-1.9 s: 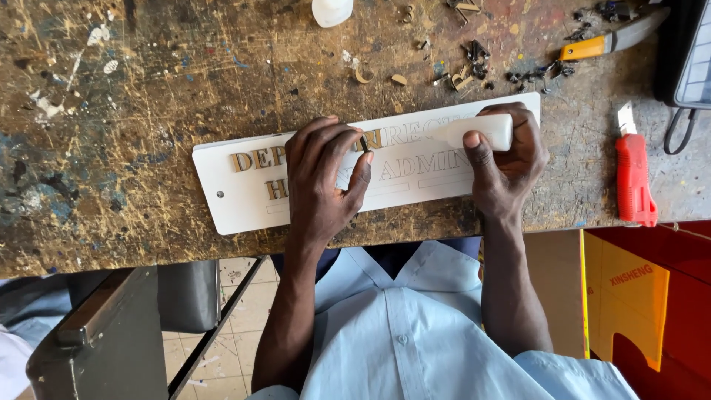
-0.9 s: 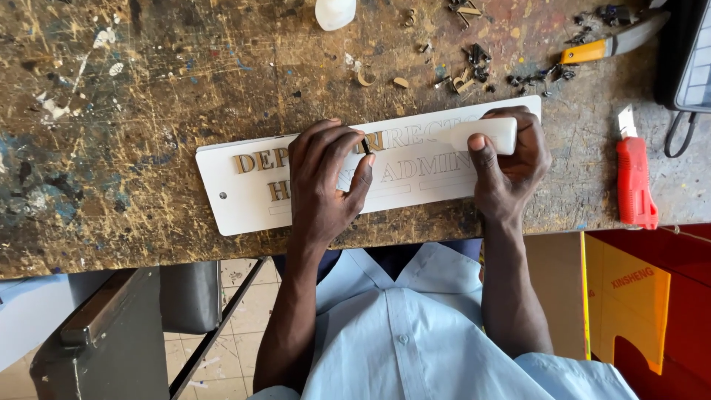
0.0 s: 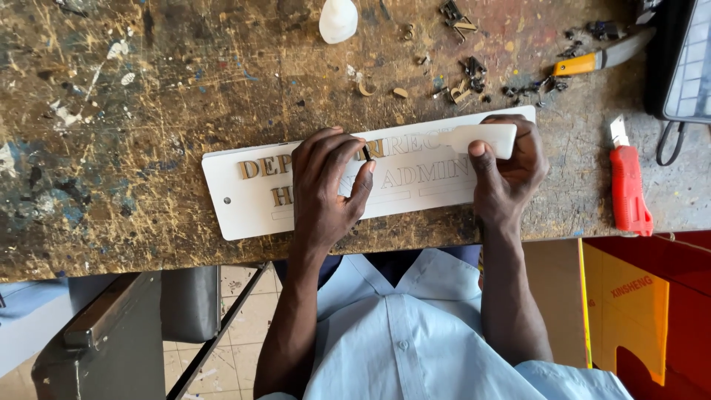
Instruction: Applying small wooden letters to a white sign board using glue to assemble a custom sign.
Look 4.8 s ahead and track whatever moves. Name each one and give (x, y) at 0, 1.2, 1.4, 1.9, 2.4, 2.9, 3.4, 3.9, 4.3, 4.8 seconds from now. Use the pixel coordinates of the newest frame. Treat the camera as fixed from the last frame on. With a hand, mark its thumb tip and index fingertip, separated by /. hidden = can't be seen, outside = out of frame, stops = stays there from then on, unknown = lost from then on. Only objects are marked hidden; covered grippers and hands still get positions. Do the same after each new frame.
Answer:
white plastic glue bottle with long nozzle: (484, 141) (525, 44) stops
small wooden letter R: (367, 152) (392, 146) (395, 148) stops
left hand: (372, 164)/(366, 144) (387, 155)/(388, 137) (392, 158)/(393, 140) (389, 167)/(389, 142) (387, 164)/(385, 141) stops
right hand: (478, 147)/(488, 129) (425, 147)/(423, 133) (409, 153)/(404, 137) (407, 155)/(405, 137) (405, 154)/(400, 136) (405, 153)/(400, 136) (413, 150)/(409, 141) (409, 148)/(408, 147) stops

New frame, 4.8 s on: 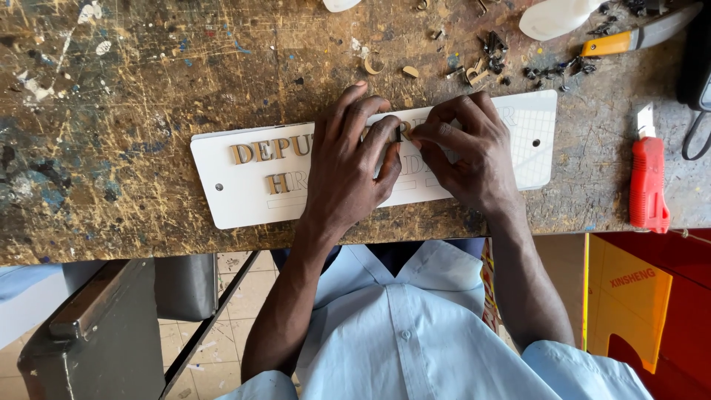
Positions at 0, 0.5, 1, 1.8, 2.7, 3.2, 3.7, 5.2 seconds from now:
left hand: (393, 143)/(396, 123) (392, 143)/(396, 123) (392, 143)/(396, 123) (385, 147)/(394, 129) (397, 144)/(401, 141) (394, 143)/(400, 139) (396, 141)/(403, 133) (395, 141)/(404, 127)

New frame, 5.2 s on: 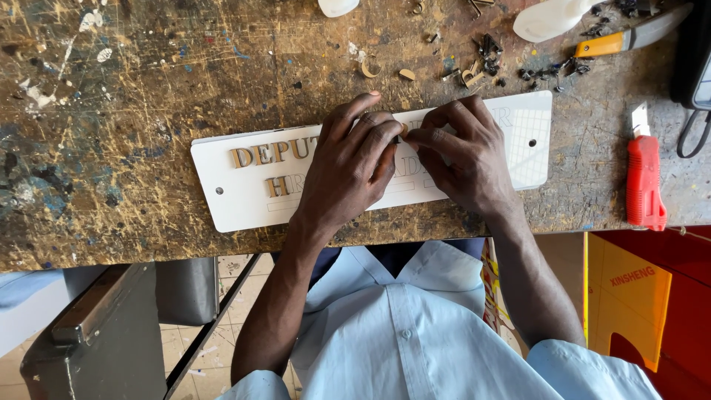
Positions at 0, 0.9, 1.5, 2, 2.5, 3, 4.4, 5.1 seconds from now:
left hand: (393, 144)/(402, 130) (383, 154)/(390, 129) (380, 147)/(378, 129) stops
right hand: (420, 136)/(407, 136) (422, 137)/(407, 138) (422, 136)/(408, 137) (420, 135)/(407, 138) (424, 136)/(408, 136) (421, 133)/(413, 131) (414, 147)/(386, 134) (413, 143)/(385, 135)

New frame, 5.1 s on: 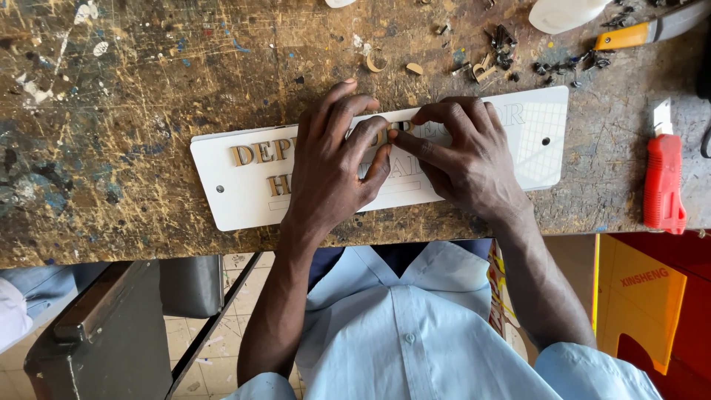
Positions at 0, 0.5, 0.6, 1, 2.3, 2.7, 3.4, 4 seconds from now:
white plastic glue bottle with long nozzle: (567, 13) (567, 13) (567, 13) (567, 13) (605, 40) (470, 191) (439, 193) (437, 194)
right hand: (420, 141)/(391, 133) (420, 141)/(391, 135) (420, 141)/(391, 135) (422, 141)/(392, 134) (588, 55)/outside (448, 187)/(479, 176) (427, 188)/(447, 180) (424, 189)/(444, 181)

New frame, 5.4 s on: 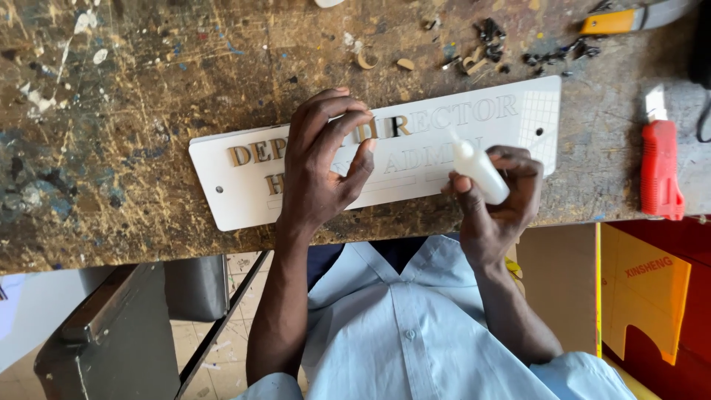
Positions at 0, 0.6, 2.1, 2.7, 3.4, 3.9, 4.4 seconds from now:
white plastic glue bottle with long nozzle: (480, 172) (586, 5) (543, 33) stops
red utility knife: (660, 163) (660, 163) (412, 181) stops
right hand: (466, 180)/(497, 168) (534, 23)/outside (406, 190)/(393, 154) (402, 189)/(392, 150) (398, 185)/(393, 148) stops

